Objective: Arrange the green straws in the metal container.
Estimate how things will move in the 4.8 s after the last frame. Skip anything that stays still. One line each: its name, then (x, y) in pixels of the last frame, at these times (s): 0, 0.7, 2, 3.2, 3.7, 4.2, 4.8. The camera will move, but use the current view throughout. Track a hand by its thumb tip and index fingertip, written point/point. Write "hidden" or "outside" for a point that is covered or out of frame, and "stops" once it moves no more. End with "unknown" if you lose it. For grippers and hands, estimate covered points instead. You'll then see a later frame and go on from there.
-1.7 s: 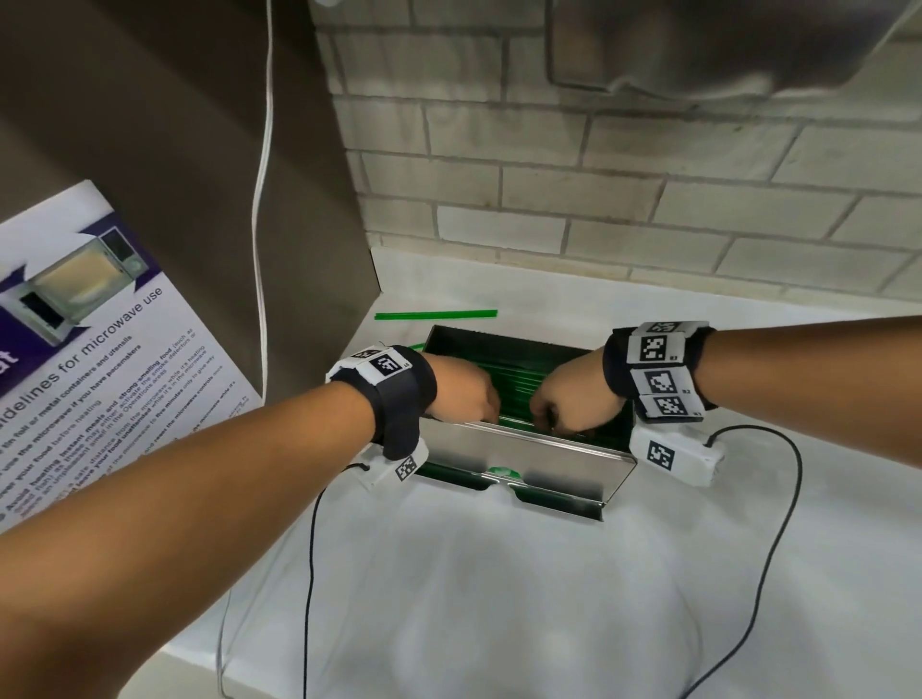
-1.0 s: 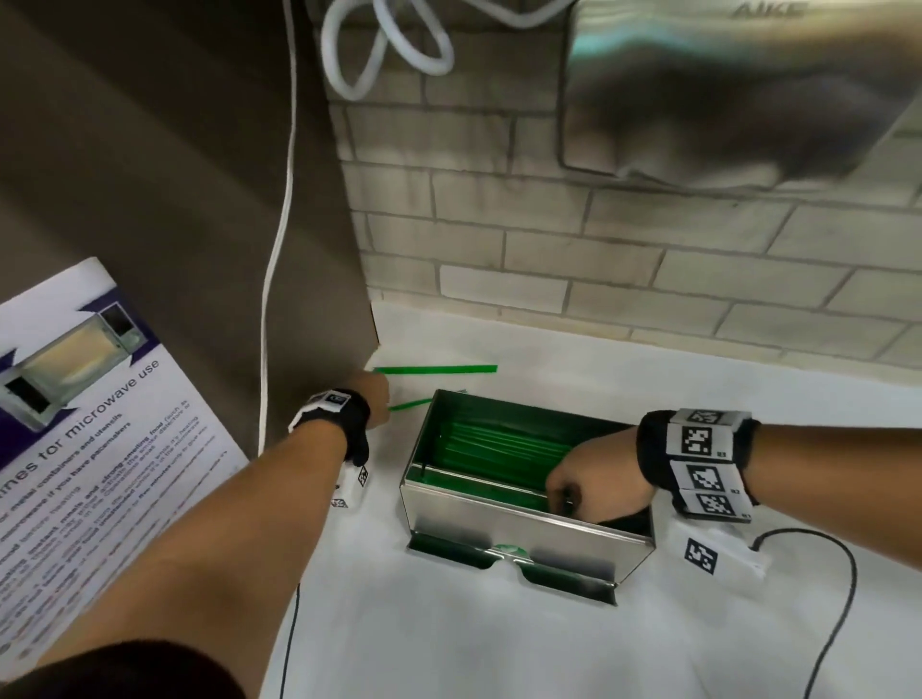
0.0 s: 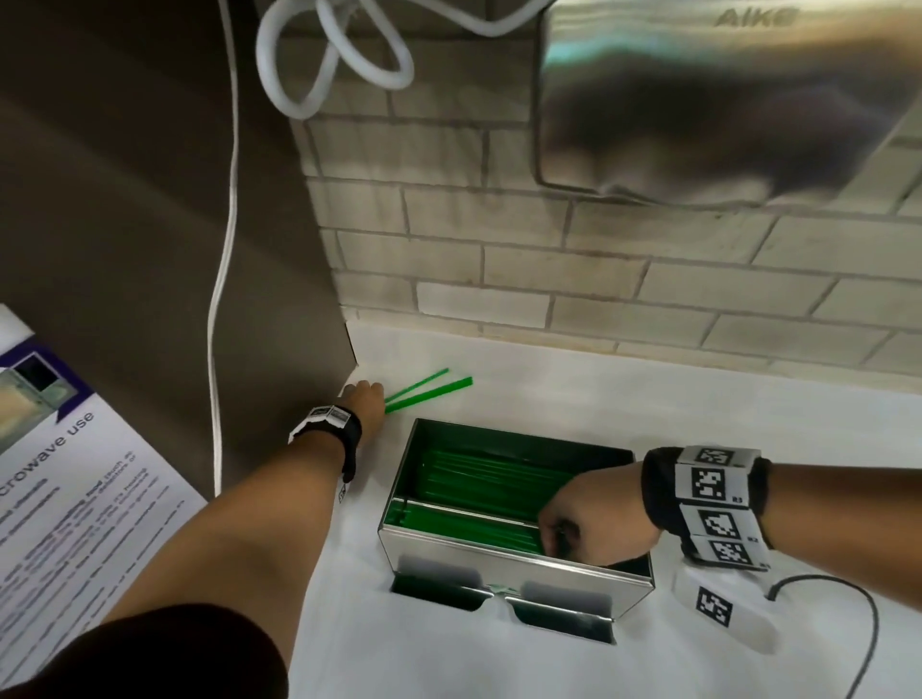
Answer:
pair of green straws: (425, 392) (440, 447) hidden hidden hidden hidden hidden
bundle of green straws: (493, 490) (506, 491) (497, 489) (519, 497) (522, 504) (515, 507) (507, 496)
left hand: (368, 406)/(372, 402) (377, 443)/(360, 461) (467, 513)/(456, 502) (450, 494)/(440, 497) (482, 501)/(476, 470) (476, 518)/(464, 512) (455, 509)/(438, 495)
right hand: (567, 536)/(548, 554) (569, 510)/(565, 491) (529, 537)/(538, 537) (563, 489)/(595, 497) (583, 516)/(610, 516) (555, 533)/(573, 527) (545, 523)/(568, 532)

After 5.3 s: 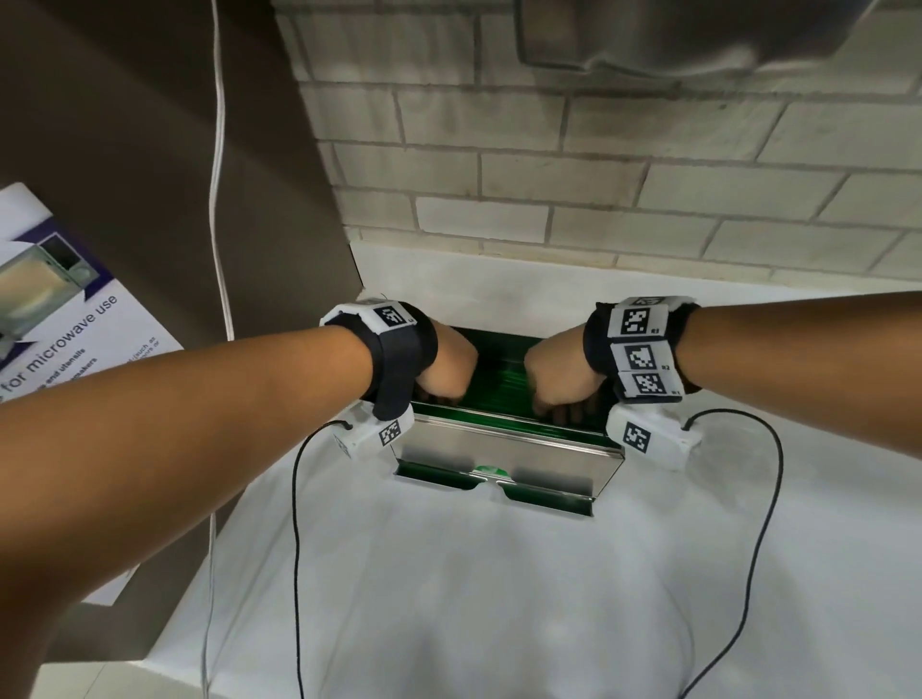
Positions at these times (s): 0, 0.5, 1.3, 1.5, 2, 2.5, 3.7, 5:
left hand: (454, 389)/(439, 394) (472, 373)/(443, 375) (461, 379)/(435, 381) (463, 381)/(440, 379) (471, 391)/(485, 361) (464, 405)/(443, 403) (456, 390)/(430, 393) (463, 403)/(454, 402)
right hand: (538, 406)/(568, 415) (550, 370)/(582, 377) (548, 387)/(574, 391) (557, 382)/(579, 386) (556, 390)/(583, 394) (542, 421)/(554, 425) (536, 401)/(567, 409) (529, 414)/(544, 414)

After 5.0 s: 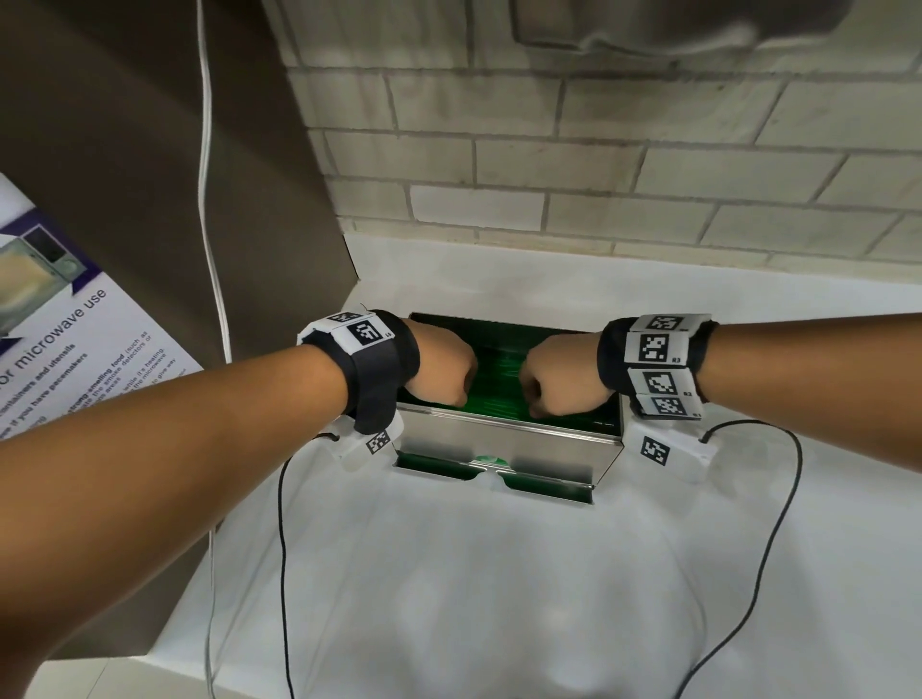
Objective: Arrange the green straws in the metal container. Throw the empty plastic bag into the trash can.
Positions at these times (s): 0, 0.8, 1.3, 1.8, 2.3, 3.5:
left hand: (462, 393)/(452, 393) (453, 392)/(443, 393) (461, 380)/(443, 381) (462, 360)/(449, 358) (461, 372)/(450, 365) (443, 537)/(450, 511)
right hand: (528, 404)/(543, 403) (539, 405)/(548, 410) (528, 401)/(557, 401) (536, 368)/(558, 367) (547, 373)/(572, 375) (531, 609)/(472, 515)

